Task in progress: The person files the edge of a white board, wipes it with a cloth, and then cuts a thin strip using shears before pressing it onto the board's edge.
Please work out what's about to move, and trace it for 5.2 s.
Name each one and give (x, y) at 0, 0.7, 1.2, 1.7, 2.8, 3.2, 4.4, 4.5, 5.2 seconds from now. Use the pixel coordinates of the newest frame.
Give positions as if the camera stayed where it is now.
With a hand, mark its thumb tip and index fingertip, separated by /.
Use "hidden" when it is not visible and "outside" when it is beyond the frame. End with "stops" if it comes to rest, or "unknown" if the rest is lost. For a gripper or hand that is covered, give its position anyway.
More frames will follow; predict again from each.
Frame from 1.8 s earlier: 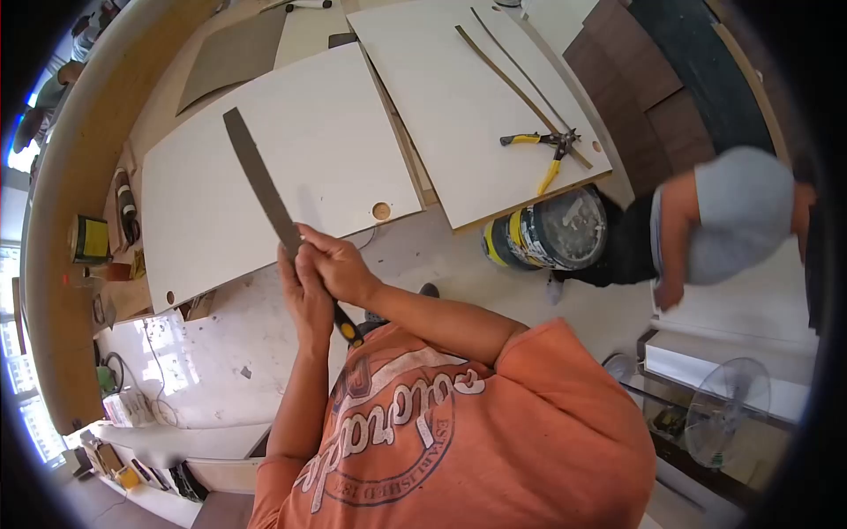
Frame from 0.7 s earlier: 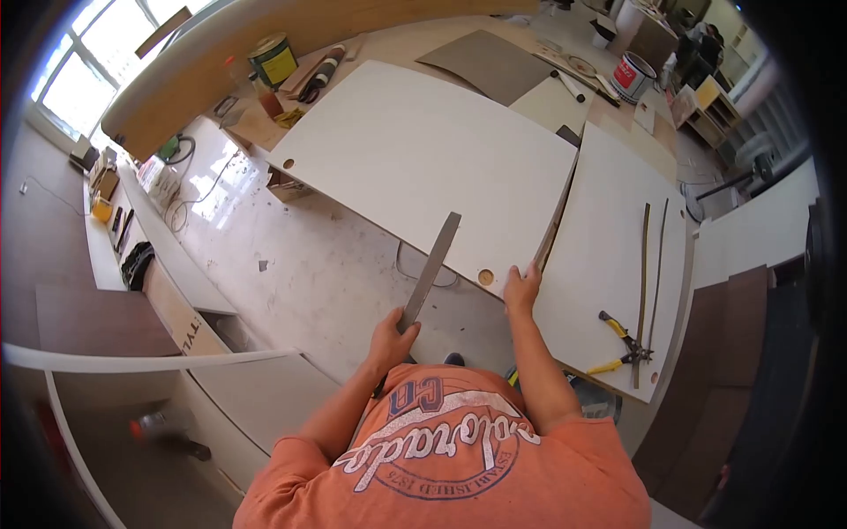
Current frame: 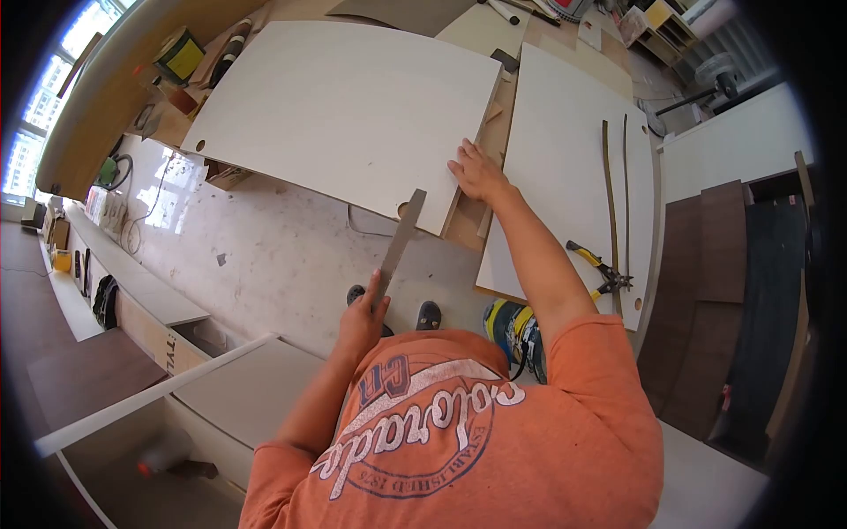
flat metal file with black and yellow handle: (390, 262) (419, 242) (436, 228) (425, 218) (382, 249) (381, 247) (373, 247) (393, 232) (407, 240)
left hand: (386, 301)/(375, 269) (410, 281)/(408, 250) (425, 273)/(423, 241) (416, 262)/(412, 230) (379, 291)/(372, 262) (379, 293)/(371, 263) (376, 282)/(367, 250) (391, 269)/(386, 239) (405, 279)/(399, 248)
right hand: (451, 162)/(462, 149) (442, 139)/(465, 140) (438, 138)/(462, 139) (440, 137)/(467, 136) (437, 143)/(466, 138) (437, 145)/(466, 143) (435, 141)/(469, 135) stops

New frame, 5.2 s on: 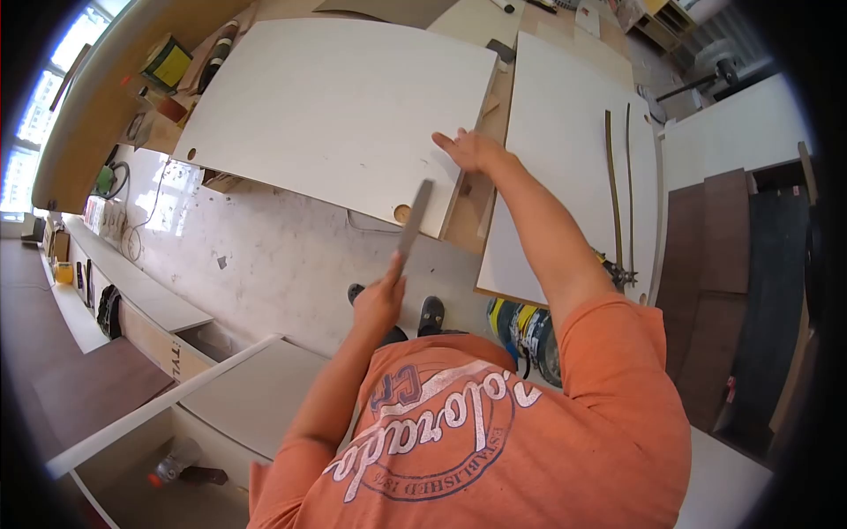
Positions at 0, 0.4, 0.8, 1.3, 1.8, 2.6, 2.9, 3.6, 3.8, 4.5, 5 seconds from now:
flat metal file with black and yellow handle: (405, 243) (420, 238) (435, 226) (422, 242) (399, 257) (416, 237) (429, 222) (400, 245) (423, 222) (425, 240) (433, 222)
left hand: (404, 284)/(397, 252) (417, 279)/(411, 246) (430, 262)/(426, 231) (418, 283)/(412, 252) (400, 299)/(390, 267) (412, 278)/(404, 246) (423, 260)/(418, 227) (400, 285)/(391, 255) (418, 255)/(415, 222) (422, 280)/(418, 247) (430, 260)/(425, 227)

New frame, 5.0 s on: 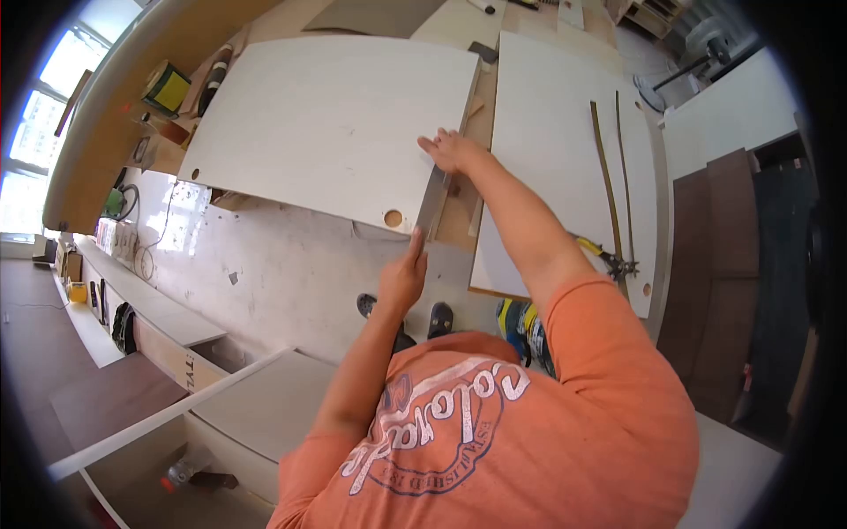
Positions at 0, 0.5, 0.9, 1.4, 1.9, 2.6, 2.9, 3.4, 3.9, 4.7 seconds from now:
flat metal file with black and yellow handle: (422, 225) (412, 244) (414, 235) (392, 261) (402, 257) (414, 239) (425, 232) (420, 231) (411, 245) (420, 229)
left hand: (423, 262)/(415, 230) (415, 282)/(403, 251) (416, 273)/(404, 241) (402, 290)/(390, 261) (407, 295)/(397, 263) (416, 279)/(404, 249) (426, 267)/(417, 237) (420, 269)/(411, 237) (413, 283)/(406, 251) (419, 267)/(413, 235)

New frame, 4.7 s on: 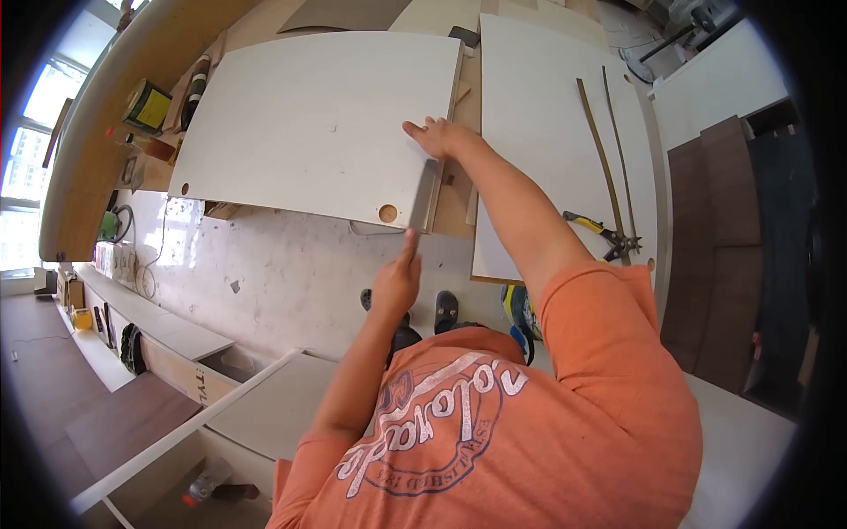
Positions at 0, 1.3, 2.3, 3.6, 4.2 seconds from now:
flat metal file with black and yellow handle: (416, 222) (315, 313) (248, 299) (197, 313) (175, 283)
left hand: (418, 261)/(409, 229) (330, 338)/(306, 319) (255, 316)/(242, 298) (203, 317)/(206, 315) (175, 294)/(181, 292)
right hand: (404, 124)/(431, 118) (414, 205)/(421, 169) (373, 230)/(395, 191) (206, 232)/(188, 214) (167, 200)/(163, 196)

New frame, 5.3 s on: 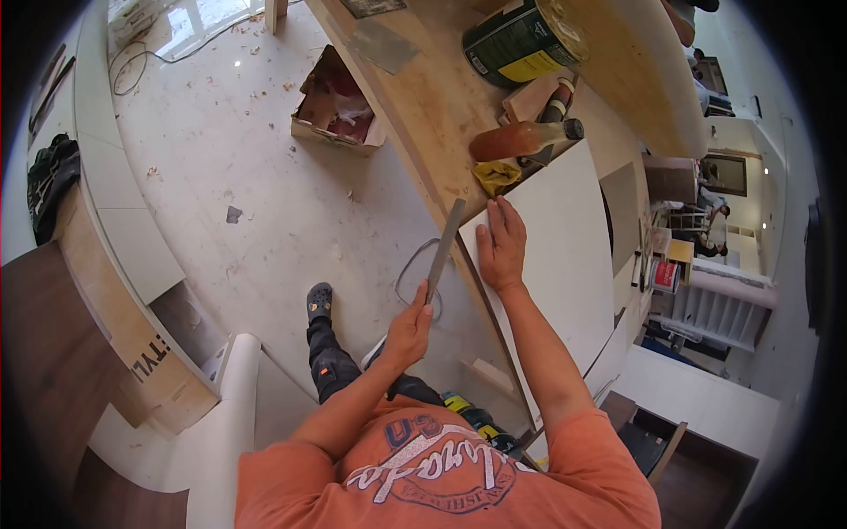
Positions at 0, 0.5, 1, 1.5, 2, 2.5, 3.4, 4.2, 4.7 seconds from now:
flat metal file with black and yellow handle: (434, 274) (401, 270) (396, 276) (406, 273) (435, 262) (457, 247) (461, 238) (364, 307) (382, 305)
white board with round hinge holes: (556, 271) (558, 267) (558, 267) (558, 267) (554, 257) (557, 272) (559, 278) (570, 293) (570, 293)
left hand: (429, 309)/(422, 280) (400, 303)/(390, 278) (391, 311)/(384, 285) (401, 305)/(397, 280) (430, 301)/(424, 274) (457, 283)/(445, 255) (456, 270)/(450, 242) (364, 340)/(352, 315) (379, 338)/(368, 310)
right hand: (482, 228)/(491, 204) (470, 243)/(475, 218) (459, 246)/(454, 233) (470, 234)/(469, 213) (485, 225)/(488, 199) (486, 227)/(490, 202) (487, 226)/(491, 200) (455, 228)/(456, 225) (509, 216)/(520, 201)

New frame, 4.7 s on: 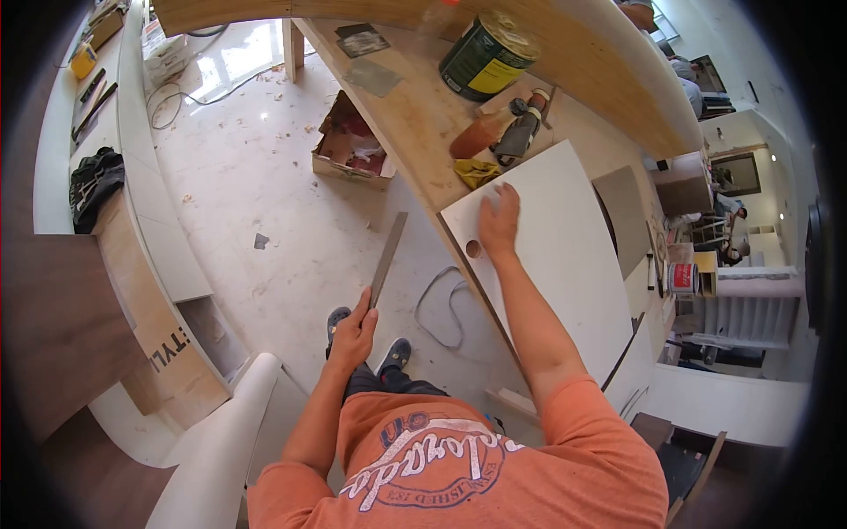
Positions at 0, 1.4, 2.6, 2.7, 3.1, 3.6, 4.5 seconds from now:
flat metal file with black and yellow handle: (377, 282) (420, 233) (417, 240) (425, 230) (447, 231) (423, 232) (417, 241)
white board with round hinge holes: (556, 262) hidden (545, 257) (545, 258) (546, 260) (554, 267) (564, 284)
left hand: (373, 312)/(365, 288) (407, 260)/(412, 231) (411, 259)/(417, 240) (416, 248)/(422, 227) (434, 248)/(443, 228) (415, 248)/(423, 228) (411, 259)/(418, 241)

